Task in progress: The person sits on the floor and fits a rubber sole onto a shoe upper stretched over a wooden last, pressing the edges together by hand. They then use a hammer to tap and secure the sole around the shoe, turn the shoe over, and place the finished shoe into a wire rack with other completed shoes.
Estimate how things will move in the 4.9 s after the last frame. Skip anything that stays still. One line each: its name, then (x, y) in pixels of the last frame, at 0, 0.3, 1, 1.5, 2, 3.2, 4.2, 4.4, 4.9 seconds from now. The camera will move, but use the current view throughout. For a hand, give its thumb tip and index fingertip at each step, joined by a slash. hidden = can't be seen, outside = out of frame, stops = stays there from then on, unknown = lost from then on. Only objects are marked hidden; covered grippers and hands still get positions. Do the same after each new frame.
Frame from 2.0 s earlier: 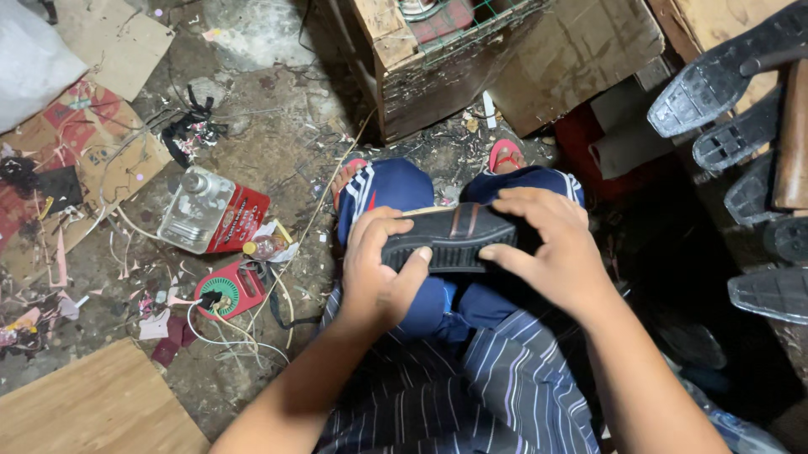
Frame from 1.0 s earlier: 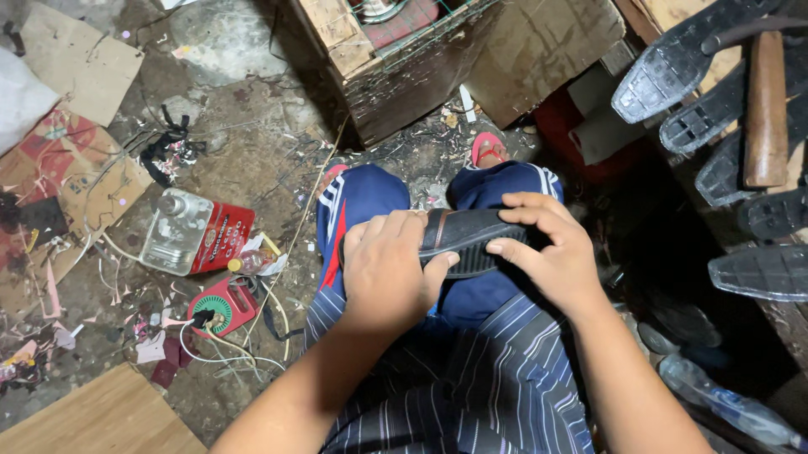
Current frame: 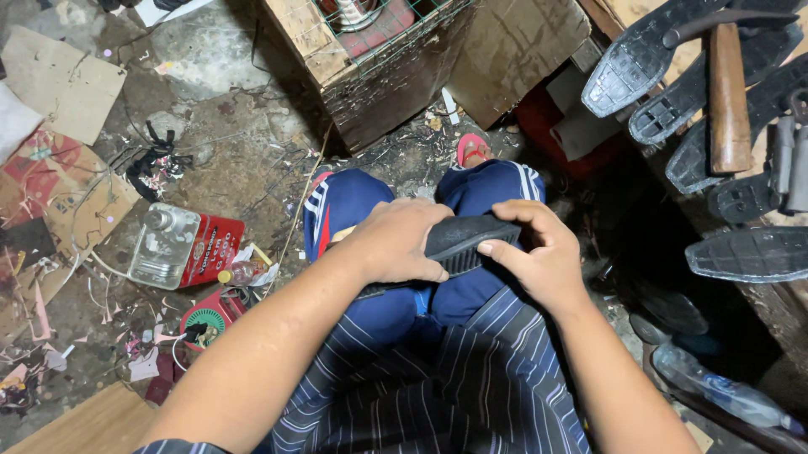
black shoe with brown strap on wooden last: (444, 247) (414, 185) (356, 266) (366, 264) (377, 271) (394, 270) (320, 281) (318, 280) (316, 304)
left hand: (442, 280)/(451, 220) (429, 229)/(415, 176) (355, 291)/(349, 267) (368, 266)/(361, 255) (385, 276)/(386, 250) (427, 268)/(406, 243) (307, 290)/(293, 277) (302, 292)/(286, 278) (305, 316)/(293, 305)
right hand: (486, 249)/(502, 211) (449, 289)/(487, 194) (382, 288)/(387, 265) (386, 266)/(397, 258) (408, 283)/(431, 236) (441, 276)/(460, 229) (338, 286)/(348, 273) (338, 282)/(357, 252) (332, 319)/(329, 292)

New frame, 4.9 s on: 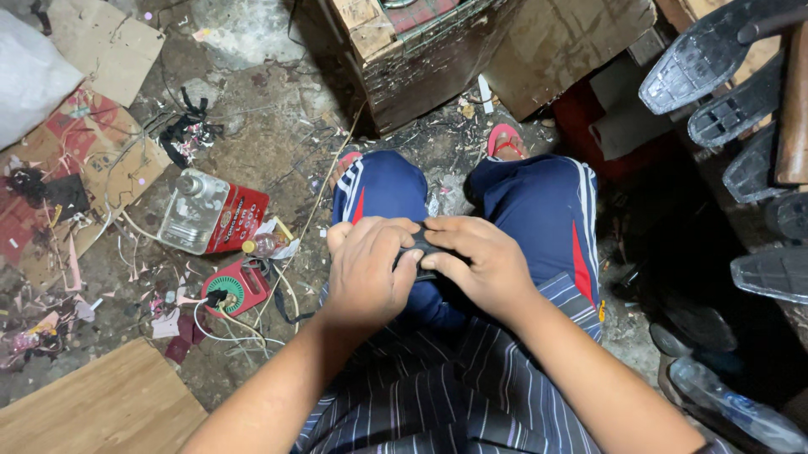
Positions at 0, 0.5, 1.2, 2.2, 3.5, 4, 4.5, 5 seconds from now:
black shoe with brown strap on wooden last: (420, 246) (413, 254) (379, 267) (411, 336) (470, 358) (490, 304) (498, 282) (447, 289)
left hand: (412, 254)/(408, 243) (401, 265)/(391, 235) (365, 273)/(347, 249) (410, 363)/(395, 321) (491, 423)/(495, 332) (529, 341)/(531, 287) (478, 320)/(474, 239) (402, 333)/(372, 263)
right hand: (429, 261)/(430, 238) (431, 258)/(434, 244) (400, 272)/(411, 245) (432, 365)/(434, 320) (528, 389)/(554, 351) (556, 322)/(569, 294) (571, 284)/(569, 260) (511, 297)/(521, 254)

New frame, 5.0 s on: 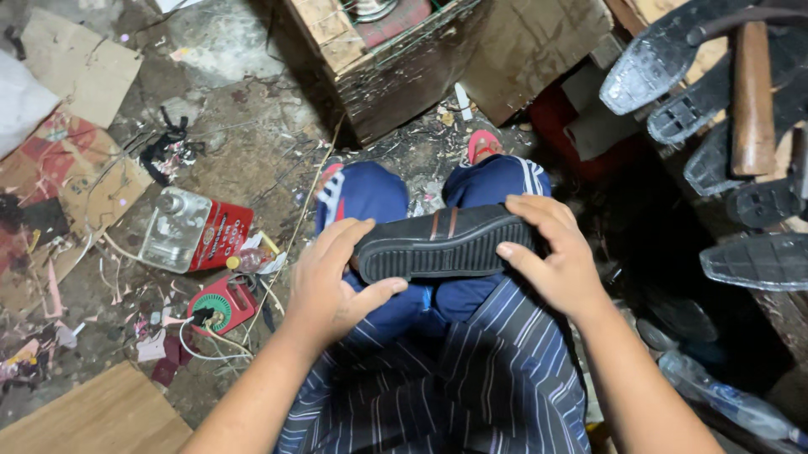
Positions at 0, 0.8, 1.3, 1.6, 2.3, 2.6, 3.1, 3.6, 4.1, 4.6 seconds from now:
black shoe with brown strap on wooden last: (442, 245) (412, 227) (399, 221) (395, 234) (407, 227) (410, 218) (411, 213) (403, 208) (421, 211) (430, 222)
hammer with wooden handle: (752, 81) (752, 81) (752, 81) (752, 81) (752, 81) (758, 68) (518, 214) (478, 239) (717, 291) (565, 252)
left hand: (401, 286)/(371, 223) (374, 254)/(361, 215) (358, 252)/(337, 223) (356, 265)/(329, 230) (356, 253)/(330, 215) (356, 224)/(337, 198) (360, 201)/(351, 186) (346, 196)/(337, 185) (359, 198)/(350, 187) (373, 203)/(366, 192)
right hand: (501, 250)/(507, 208) (392, 245)/(395, 234) (373, 240)/(373, 212) (373, 261)/(374, 220) (676, 81)/(722, 44) (702, 85)/(743, 51) (530, 272)/(537, 236) (428, 304)/(440, 240) (544, 290)/(558, 259) (563, 293)/(582, 281)

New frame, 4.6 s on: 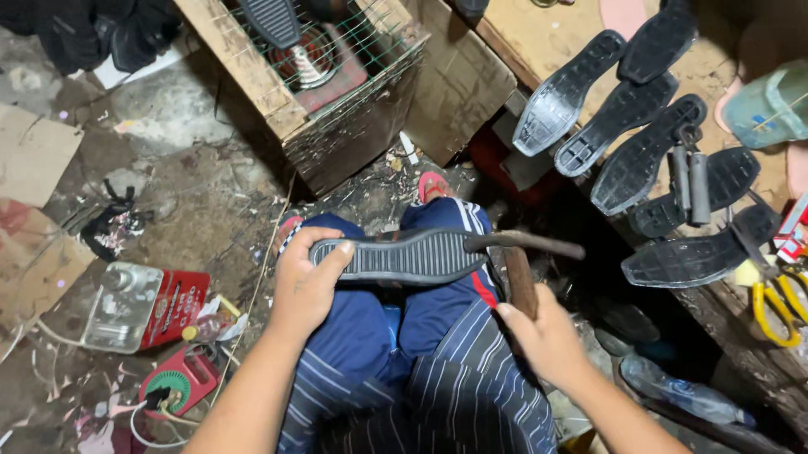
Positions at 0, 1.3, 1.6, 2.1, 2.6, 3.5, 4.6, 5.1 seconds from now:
black shoe with brown strap on wooden last: (398, 259) (339, 358) (304, 346) (263, 322) (259, 340) (266, 335) (157, 250) (195, 271)
hammer with wooden handle: (519, 271) (429, 361) (361, 332) (281, 304) (313, 328) (275, 287) (117, 158) (142, 152)
left hand: (349, 248)/(342, 240) (294, 326)/(308, 307) (264, 322)/(278, 301) (254, 297)/(264, 269) (236, 312)/(247, 283) (224, 250)/(247, 274) (130, 178)/(151, 202) (167, 209)/(189, 218)
right hand: (511, 303)/(526, 292) (430, 351)/(431, 345) (378, 323)/(386, 331) (304, 326)/(330, 312) (329, 326)/(346, 323) (293, 304)/(320, 295) (203, 223)/(231, 200) (215, 226)/(248, 207)

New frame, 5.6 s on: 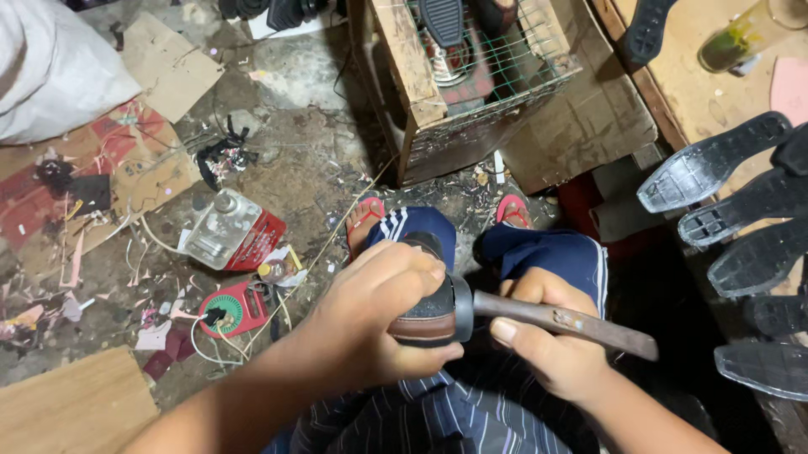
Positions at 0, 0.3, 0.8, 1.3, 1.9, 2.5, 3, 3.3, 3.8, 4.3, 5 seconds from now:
black shoe with brown strap on wooden last: (432, 296) (401, 319) (370, 284) (369, 193) (388, 203) (394, 184) (376, 291) (379, 304) (376, 263) (392, 262) (399, 259)
hammer with wooden handle: (555, 320) (508, 338) (467, 360) (452, 266) (469, 254) (460, 245) (440, 370) (469, 333) (430, 245) (470, 237) (477, 236)
left hand: (450, 357)/(439, 277) (424, 378)/(407, 322) (360, 306)/(372, 283) (369, 228)/(352, 200) (379, 236)/(367, 203) (389, 216)/(372, 186) (316, 224)/(377, 226) (332, 224)/(375, 238) (356, 185)/(383, 204) (390, 180)/(409, 204) (386, 169)/(407, 196)
right hand: (499, 327)/(521, 327) (461, 345)/(482, 346) (417, 372)/(439, 368) (410, 277)/(438, 279) (428, 256)/(453, 261) (428, 231)/(439, 219) (419, 378)/(440, 352) (430, 340)/(444, 331) (383, 272)/(404, 264) (417, 246)/(434, 247) (433, 240)/(450, 243)

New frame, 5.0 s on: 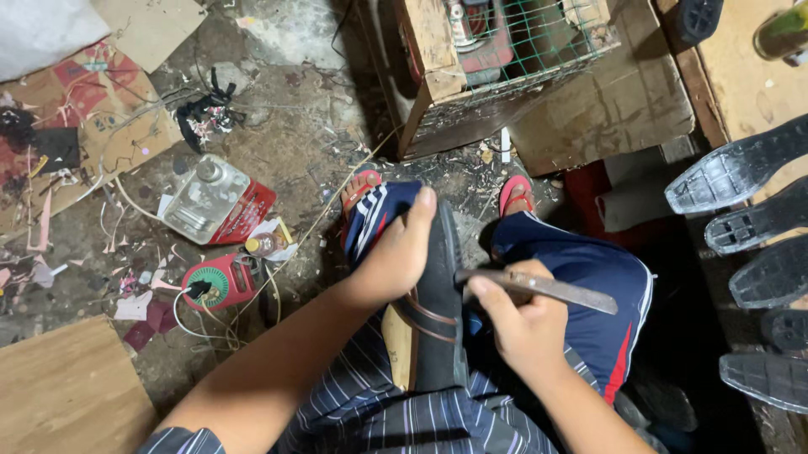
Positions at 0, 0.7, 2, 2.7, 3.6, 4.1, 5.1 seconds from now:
black shoe with brown strap on wooden last: (433, 300) (436, 299) (473, 425) outside (396, 311) (402, 282) (448, 299)
hammer with wooden handle: (533, 288) (509, 222) outside outside (508, 413) (492, 433) (522, 396)
left hand: (425, 195)/(441, 220) (455, 215)/(465, 212) outside/(515, 392) outside (396, 337)/(421, 322) (415, 316)/(404, 288) (436, 366)/(432, 297)
right hand: (478, 287)/(497, 290) (472, 193)/(481, 218) outside outside (453, 417)/(469, 425) (438, 422)/(480, 431) (457, 426)/(487, 344)

